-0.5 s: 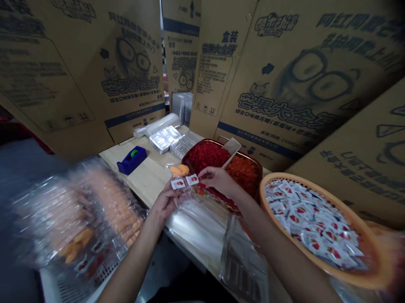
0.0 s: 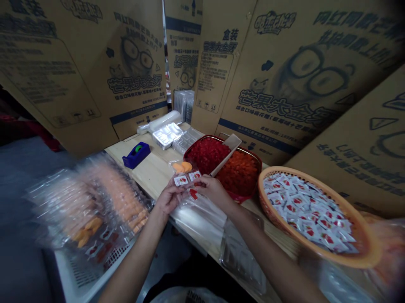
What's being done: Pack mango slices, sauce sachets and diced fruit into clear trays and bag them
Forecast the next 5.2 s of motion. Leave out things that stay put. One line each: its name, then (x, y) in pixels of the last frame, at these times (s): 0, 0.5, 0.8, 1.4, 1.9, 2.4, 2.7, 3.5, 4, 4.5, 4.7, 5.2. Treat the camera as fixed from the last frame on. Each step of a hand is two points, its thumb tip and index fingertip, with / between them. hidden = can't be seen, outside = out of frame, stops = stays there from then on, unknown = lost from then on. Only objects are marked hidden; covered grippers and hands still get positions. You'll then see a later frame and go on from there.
clear compartment tray: (189, 183) (190, 183) (190, 184) (191, 188) (191, 187) (190, 187) (189, 190) (194, 201) (195, 207) (197, 214) (203, 218) (215, 238)
clear plastic tray lid: (243, 251) (243, 251) (243, 251) (243, 251) (243, 251) (243, 251) (243, 251) (243, 251) (238, 245) (246, 251) (252, 267) (214, 235)
red diced fruit pieces: (194, 194) (195, 191) (195, 194) (195, 196) (194, 196) (193, 198) (193, 199) (197, 212) (197, 220) (199, 228) (204, 236) (217, 257)
left hand: (184, 191)/(181, 171) (185, 192)/(180, 170) (185, 193)/(182, 172) (183, 190)/(182, 175) (183, 191)/(182, 175) (184, 191)/(181, 175) (181, 194)/(179, 178) (184, 205)/(183, 187) (186, 212)/(185, 193) (189, 216)/(188, 197) (192, 215)/(193, 202) (209, 239)/(206, 213)
right hand: (195, 188)/(192, 185) (198, 195)/(198, 198) (197, 199)/(195, 200) (230, 189)/(232, 187) (229, 180)/(226, 175) (191, 204)/(186, 207) (211, 160)/(207, 158) (243, 208)/(240, 204) (244, 213)/(239, 207) (260, 212)/(251, 215) (243, 200)/(237, 211) (203, 191)/(208, 190)

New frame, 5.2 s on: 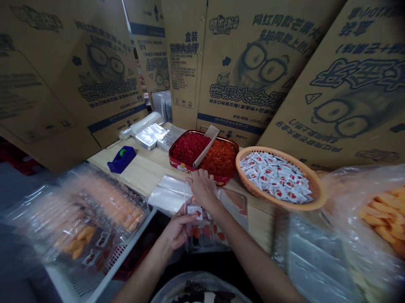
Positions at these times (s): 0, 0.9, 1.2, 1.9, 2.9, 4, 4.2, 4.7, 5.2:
clear compartment tray: (203, 215) (236, 213) (239, 213) (249, 174) (253, 173) (239, 175) (231, 182) (219, 198) (206, 236)
clear plastic tray lid: (204, 214) (238, 213) (241, 213) (254, 175) (261, 175) (248, 177) (239, 184) (224, 200) (209, 239)
clear plastic bag: (171, 195) (189, 198) (191, 198) (214, 214) (225, 234) (221, 234) (223, 241) (237, 249) (219, 262)
red diced fruit pieces: (206, 230) (233, 224) (235, 223) (238, 181) (239, 179) (228, 187) (222, 195) (214, 212) (202, 253)
left hand: (197, 216)/(194, 197) (198, 180)/(197, 179) (199, 181)/(197, 180) (203, 204)/(201, 210) (214, 216)/(206, 216) (201, 209)/(195, 206) (201, 208)/(195, 205) (205, 194)/(206, 193) (200, 197)/(200, 191)
right hand: (189, 178)/(193, 177) (249, 202)/(247, 199) (251, 203)/(249, 200) (270, 176)/(268, 172) (270, 177)/(271, 176) (254, 179)/(256, 174) (246, 182)/(249, 178) (232, 189)/(231, 180) (219, 194)/(215, 195)

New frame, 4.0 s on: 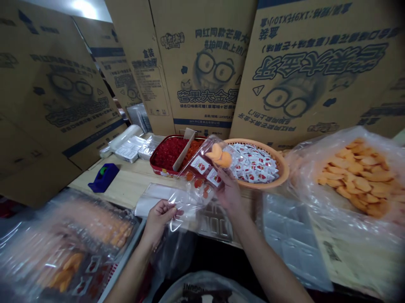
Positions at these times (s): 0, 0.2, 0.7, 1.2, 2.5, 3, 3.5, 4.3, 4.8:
clear compartment tray: (206, 169) (201, 177) (192, 193) (185, 230) (40, 300) hidden hidden hidden hidden
clear plastic tray lid: (206, 169) (201, 177) (191, 194) (183, 231) (75, 280) hidden hidden hidden hidden
clear plastic bag: (177, 222) (177, 227) (179, 225) (180, 234) (79, 278) hidden hidden hidden hidden
clear compartment tray: (292, 238) (292, 238) (292, 238) (292, 238) (292, 238) (292, 238) (293, 236) (300, 226) (299, 224)
red diced fruit pieces: (198, 182) (195, 190) (188, 208) (181, 248) hidden hidden hidden hidden hidden
left hand: (178, 208)/(174, 207) (177, 207)/(174, 206) (178, 193)/(182, 192) (174, 197)/(176, 192) (33, 291)/(33, 293) unknown
right hand: (217, 170)/(220, 165) (212, 174)/(215, 170) (198, 183)/(199, 175) (190, 190)/(189, 192) (238, 202)/(239, 194) (276, 200)/(269, 190) (282, 195)/(272, 190) (357, 179)/(353, 174) (300, 152)/(301, 147)

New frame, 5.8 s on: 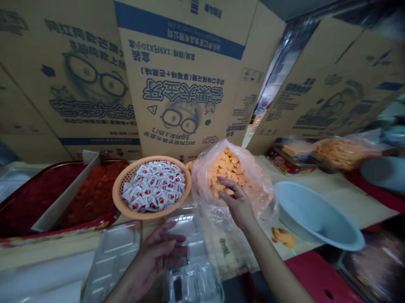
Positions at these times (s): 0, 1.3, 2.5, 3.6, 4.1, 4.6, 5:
clear compartment tray: (184, 251) (150, 259) (142, 271) (139, 271) (135, 271) (127, 276) (106, 269)
pair of orange mango slices: (223, 189) (121, 241) (100, 262) (98, 264) (98, 256) (89, 262) (68, 260)
left hand: (178, 240)/(174, 224) (111, 280)/(118, 252) outside/(105, 268) outside/(97, 275) outside/(92, 271) outside/(82, 268) outside/(55, 270)
right hand: (221, 191)/(221, 185) (137, 233)/(136, 223) (96, 267)/(87, 265) (100, 264)/(99, 257) (99, 256)/(97, 251) (102, 262)/(87, 255) (149, 201)/(149, 193)

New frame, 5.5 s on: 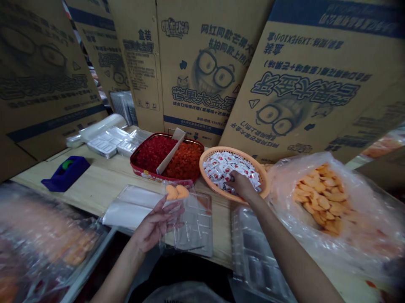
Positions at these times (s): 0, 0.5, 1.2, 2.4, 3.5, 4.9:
clear compartment tray: (177, 213) (178, 209) (181, 201) (180, 203) (137, 201) (133, 167)
pair of orange mango slices: (177, 192) (177, 188) (174, 184) (173, 185) (127, 186) (122, 157)
pair of white and red sauce sachets: (230, 178) (243, 167) (183, 194) (178, 201) (136, 199) (132, 165)
left hand: (169, 215)/(170, 195) (172, 210)/(172, 190) (171, 197)/(172, 186) (169, 200)/(168, 189) (122, 204)/(121, 192) (123, 166)/(122, 160)
right hand: (229, 182)/(229, 179) (233, 165)/(243, 168) (184, 188)/(189, 189) (186, 206)/(182, 206) (180, 174)/(180, 171) (159, 147)/(156, 146)

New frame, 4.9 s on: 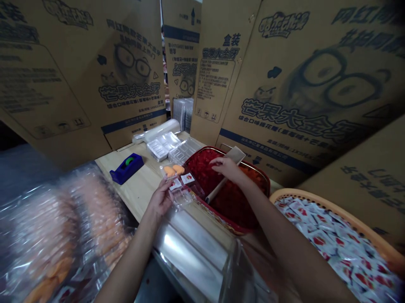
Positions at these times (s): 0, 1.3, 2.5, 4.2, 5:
red diced fruit pieces: (211, 166) (177, 196) (178, 198) (181, 200) (182, 199)
right hand: (213, 167)/(209, 164) (183, 196)/(174, 199) (181, 200)/(180, 203) (188, 202)/(182, 208) (194, 191)/(188, 193)

